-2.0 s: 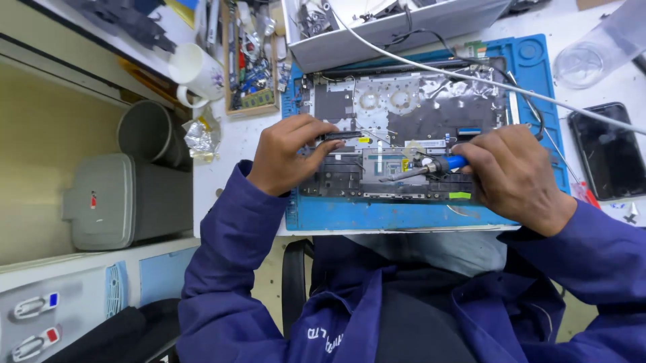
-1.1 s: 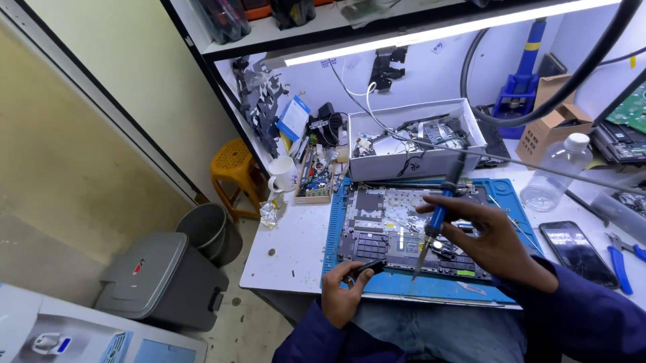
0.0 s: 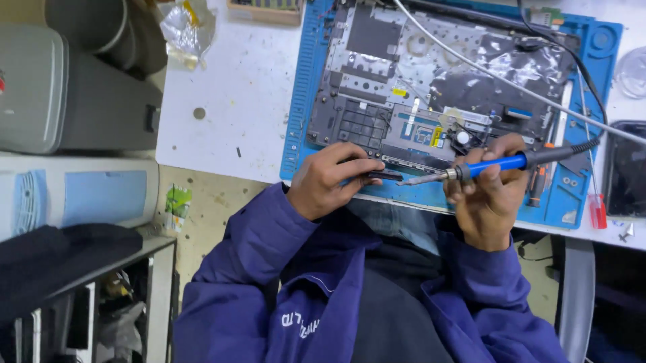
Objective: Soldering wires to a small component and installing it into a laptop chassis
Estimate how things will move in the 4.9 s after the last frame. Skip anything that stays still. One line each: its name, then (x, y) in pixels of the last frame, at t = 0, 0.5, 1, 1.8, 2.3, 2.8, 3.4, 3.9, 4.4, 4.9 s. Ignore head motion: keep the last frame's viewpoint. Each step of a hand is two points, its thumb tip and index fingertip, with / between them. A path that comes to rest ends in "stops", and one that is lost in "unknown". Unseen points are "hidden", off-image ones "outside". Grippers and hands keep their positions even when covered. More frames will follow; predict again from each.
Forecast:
blue-handled soldering iron: (497, 165) (470, 180) (461, 179) (458, 179) stops
left hand: (371, 173)/(383, 164) (367, 178)/(370, 170) stops
right hand: (489, 170)/(492, 161) (457, 183)/(457, 172) (443, 184)/(446, 171) (445, 181)/(449, 170) (443, 178)/(447, 169) stops

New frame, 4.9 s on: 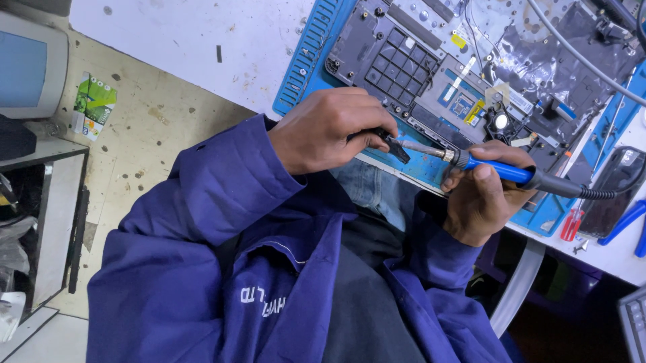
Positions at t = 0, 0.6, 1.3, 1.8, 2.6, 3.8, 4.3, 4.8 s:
right hand: (481, 167)/(483, 156) (486, 163)/(484, 154) (486, 171)/(491, 160) (476, 176)/(478, 164) (475, 178)/(477, 164) (478, 179)/(477, 167) (501, 161)/(494, 163) (495, 161)/(493, 163)

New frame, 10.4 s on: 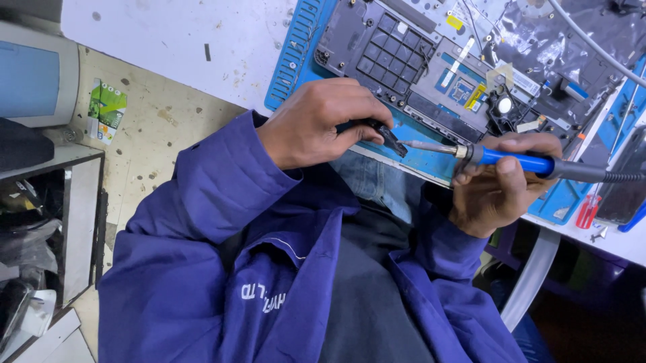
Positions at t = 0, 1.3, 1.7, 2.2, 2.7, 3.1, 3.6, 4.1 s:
blue-handled soldering iron: (508, 160) (499, 170) (505, 175) (520, 178) (538, 168) (524, 160) (518, 151) (535, 147)
small black plastic component: (384, 134) (382, 148) (381, 150) (383, 117) (400, 83) (405, 102) (402, 110) (408, 104)
left hand: (380, 134)/(390, 124) (379, 139)/(389, 138) (380, 147)/(388, 141) (372, 126)/(358, 101) (413, 100)/(420, 70) (409, 93)/(428, 67) (409, 94)/(420, 80) (412, 89)/(430, 72)
right hand: (505, 158)/(509, 150) (494, 172)/(497, 163) (498, 175)/(499, 168) (526, 181)/(516, 170) (543, 168)/(534, 162) (531, 159)/(524, 145) (529, 153)/(521, 140) (529, 143)/(521, 133)

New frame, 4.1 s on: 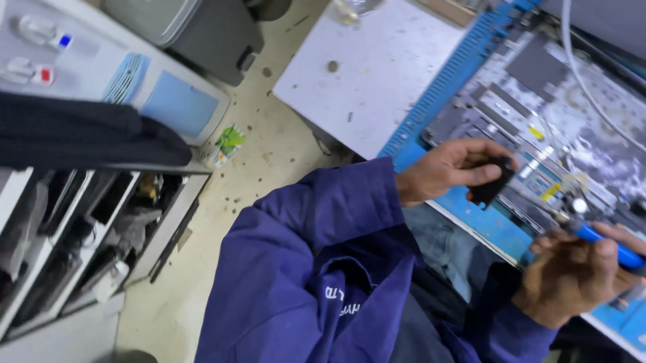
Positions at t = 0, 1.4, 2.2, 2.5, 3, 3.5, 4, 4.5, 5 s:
blue-handled soldering iron: (608, 245) (603, 233) (591, 231) (590, 229) (581, 228) (580, 228) (594, 227) (591, 227) (598, 228)
small black plastic component: (492, 182) (480, 180) stops
left hand: (497, 171)/(514, 163) (499, 185)/(526, 158) (487, 186)/(514, 153) (478, 187)/(512, 153) (474, 188)/(508, 153) (468, 190)/(507, 154) (476, 188)/(509, 156) stops
right hand: (600, 240)/(594, 231) (605, 226)/(598, 223) (591, 221)/(587, 218) (591, 220)/(585, 215) (581, 217)/(574, 212) (573, 218)/(568, 215) (587, 216)/(581, 212) (592, 216)/(586, 212) (596, 218)/(587, 214)

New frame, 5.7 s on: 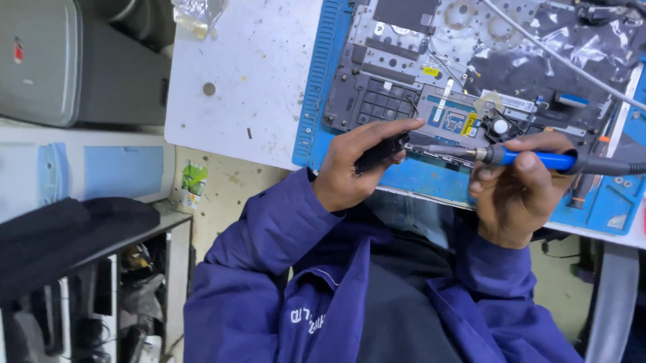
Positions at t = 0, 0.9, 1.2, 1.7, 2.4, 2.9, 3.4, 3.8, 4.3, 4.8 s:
blue-handled soldering iron: (525, 159) (521, 166) (514, 169) (517, 168) (521, 165) (514, 166) (519, 163) (518, 165) (549, 149) (540, 126)
small black plastic component: (380, 153) (389, 154) (391, 158) (392, 158) (390, 146) (388, 148) (388, 150) (389, 151) (374, 140) (368, 189)
left hand: (395, 156)/(418, 124) (405, 169)/(420, 133) (408, 174)/(427, 137) (411, 175)/(428, 136) (417, 159)/(415, 117) (416, 161)/(415, 118) (415, 161)/(416, 118) (415, 164)/(418, 119) (391, 151)/(398, 120) (373, 198)/(388, 187)
right hand: (521, 153)/(518, 149) (511, 166)/(503, 155) (503, 172)/(499, 158) (505, 168)/(498, 158) (504, 167)/(504, 152) (499, 164)/(500, 154) (503, 163)/(506, 151) (502, 166)/(505, 153) (537, 143)/(532, 139) (556, 128)/(515, 111)

